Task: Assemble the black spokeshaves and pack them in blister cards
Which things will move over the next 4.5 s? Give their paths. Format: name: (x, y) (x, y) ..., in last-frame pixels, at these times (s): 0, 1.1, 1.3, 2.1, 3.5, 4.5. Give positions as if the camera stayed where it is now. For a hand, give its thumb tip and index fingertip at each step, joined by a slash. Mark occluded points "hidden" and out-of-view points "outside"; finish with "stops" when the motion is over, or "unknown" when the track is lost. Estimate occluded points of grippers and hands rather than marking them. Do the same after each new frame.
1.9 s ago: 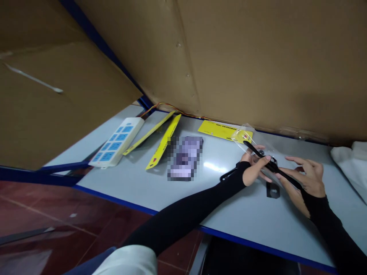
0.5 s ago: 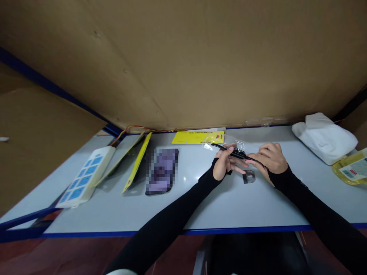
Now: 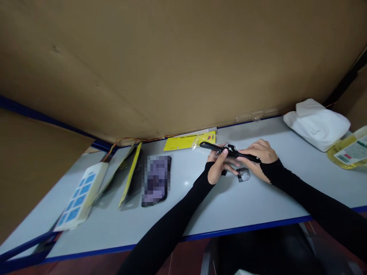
black spokeshave: (231, 152) (270, 164) (249, 175) (210, 155) (188, 147) hidden
clear plastic blister: (225, 150) (239, 184) (255, 193) (211, 161) (186, 146) hidden
yellow backing card: (189, 141) (189, 141) (189, 141) (189, 141) (263, 145) (237, 155)
left hand: (229, 148)/(227, 145) (243, 159)/(246, 167) (257, 177)/(253, 174) (210, 149)/(209, 142) (185, 144)/(182, 137) (234, 157)/(227, 143)
right hand: (239, 157)/(238, 154) (260, 123)/(262, 142) (241, 142)/(246, 153) (245, 161)/(247, 160) (277, 143)/(270, 134) (255, 145)/(256, 144)

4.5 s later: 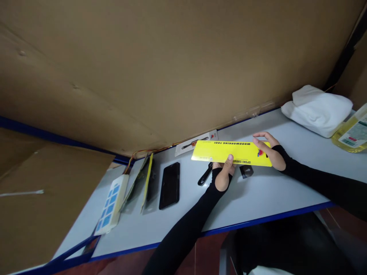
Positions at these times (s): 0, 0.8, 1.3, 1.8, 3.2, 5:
yellow backing card: (232, 152) (191, 153) (133, 185) hidden (150, 181) (150, 181)
clear plastic blister: (255, 112) (255, 112) (255, 112) (255, 112) (220, 144) (248, 128)
left hand: (231, 155)/(225, 142) (187, 148)/(185, 143) (136, 175)/(128, 176) unknown
right hand: (250, 140)/(254, 139) (246, 152)/(252, 155) (248, 162)/(252, 164) (249, 165)/(252, 165) (230, 144)/(230, 143) (262, 119)/(276, 117)

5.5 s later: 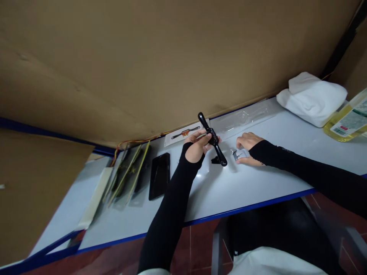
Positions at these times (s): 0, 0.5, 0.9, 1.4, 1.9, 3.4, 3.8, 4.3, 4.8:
black spokeshave: (213, 138) (221, 142) (231, 149) (231, 150) (238, 158) (232, 144) (231, 146) (232, 146) (198, 130)
flat steel blade: (241, 155) (247, 152) (233, 138) (233, 145) (236, 151) (234, 142) (233, 145) (234, 145) (199, 127)
left hand: (213, 134)/(208, 132) (223, 135)/(215, 135) (229, 142)/(229, 140) (237, 153)/(237, 143) (242, 167)/(245, 150) (239, 144)/(236, 136) (233, 143)/(232, 142) (233, 142)/(233, 142) (198, 126)/(197, 131)
right hand: (238, 162)/(238, 149) (244, 155)/(248, 150) (239, 138)/(232, 143) (240, 144)/(234, 141) (238, 147)/(233, 146) (232, 140)/(236, 142) (231, 142)/(232, 144) (231, 141)/(231, 143) (236, 135)/(239, 136)

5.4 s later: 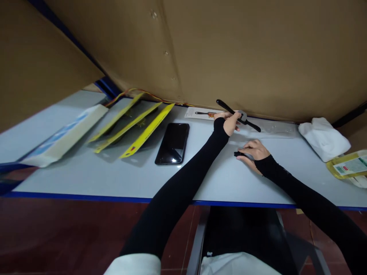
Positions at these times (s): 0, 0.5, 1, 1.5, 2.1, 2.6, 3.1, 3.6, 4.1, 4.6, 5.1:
black spokeshave: (240, 117) (251, 130) (261, 142) (264, 140) (269, 151) (272, 154) (265, 147) (267, 150) (267, 147) stops
flat steel blade: (243, 117) (253, 129) (264, 143) hidden hidden hidden hidden hidden hidden hidden hidden
small black cap iron: (240, 154) (267, 135) (268, 139) (266, 138) (271, 151) (274, 153) (267, 145) (269, 149) (269, 147) stops
left hand: (242, 113)/(240, 116) (253, 126)/(252, 128) (266, 140)/(262, 140) (269, 137)/(264, 138) (275, 145)/(269, 149) (276, 146)/(270, 151) (271, 141)/(265, 144) (278, 146)/(271, 147) (276, 143)/(269, 144) stops
right hand: (237, 157)/(236, 151) (264, 138)/(262, 135) (271, 138)/(269, 136) (269, 137)/(272, 141) (271, 144)/(266, 144) (271, 147)/(269, 147) (269, 147)/(265, 141) (269, 152)/(267, 143) (270, 148)/(267, 142) (269, 145)/(269, 140) (269, 146)/(270, 140)

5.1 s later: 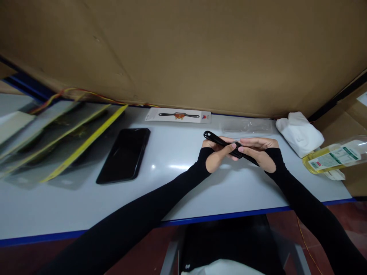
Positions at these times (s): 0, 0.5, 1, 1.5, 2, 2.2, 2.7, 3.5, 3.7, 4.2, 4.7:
black spokeshave: (235, 150) (234, 150) (234, 149) (234, 149) (234, 149) (234, 149) (233, 148) (221, 132) (222, 134) (229, 144) (231, 149)
small black cap iron: (236, 149) (236, 149) (236, 149) (236, 149) (236, 148) (236, 149) (235, 148) (223, 132) (224, 134) (231, 143) (233, 148)
small silver thumb screw: hidden hidden hidden hidden hidden hidden hidden (234, 147) (236, 149) (253, 132) (236, 144)
left hand: (241, 145)/(237, 144) (240, 144)/(236, 142) (241, 145)/(236, 143) (240, 145)/(236, 143) (239, 144)/(236, 142) (238, 143)/(236, 143) (238, 142)/(235, 142) (224, 126)/(221, 125) (226, 129)/(223, 126) (234, 138)/(231, 137) (237, 143)/(234, 143)
right hand: (237, 150)/(240, 141) (238, 148)/(238, 144) (236, 149)/(239, 143) (236, 149)/(239, 143) (236, 149)/(238, 143) (236, 149)/(238, 143) (238, 146)/(239, 141) (233, 150)/(231, 148) (238, 152)/(235, 151) (252, 134)/(253, 132) (236, 146)/(237, 144)

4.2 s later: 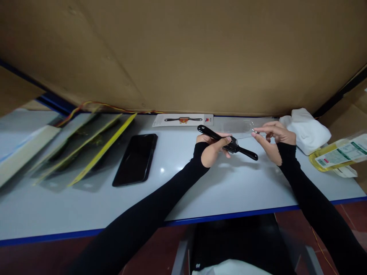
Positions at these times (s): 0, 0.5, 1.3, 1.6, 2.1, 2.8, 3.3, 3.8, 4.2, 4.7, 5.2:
black spokeshave: (231, 144) (232, 149) (232, 148) (232, 149) (234, 151) (234, 151) (236, 151) (234, 150) (233, 147) stops
small black cap iron: (232, 144) (234, 148) (233, 147) (233, 148) (236, 151) (236, 151) (238, 151) (237, 150) (236, 146) (236, 143) (235, 142)
small silver thumb screw: (253, 131) (237, 144) (236, 144) (236, 145) (238, 146) (238, 147) (239, 147) (238, 145) (237, 145) stops
left hand: (234, 138)/(232, 137) (238, 143)/(235, 143) (239, 143)/(235, 142) (239, 143)/(235, 143) (240, 147)/(237, 146) (240, 145)/(237, 145) (240, 146)/(240, 146) (239, 144)/(238, 145) (235, 139)/(234, 141) (234, 139)/(233, 140) (233, 138)/(232, 139)
right hand: (252, 133)/(253, 131) (237, 146)/(238, 144) (238, 146)/(234, 148) (239, 149)/(234, 150) (238, 150)/(236, 151) (235, 150)/(238, 151) (237, 148)/(242, 153) (237, 145)/(246, 157) (244, 148)/(245, 156) (239, 154)/(232, 152) (239, 158)/(232, 149)

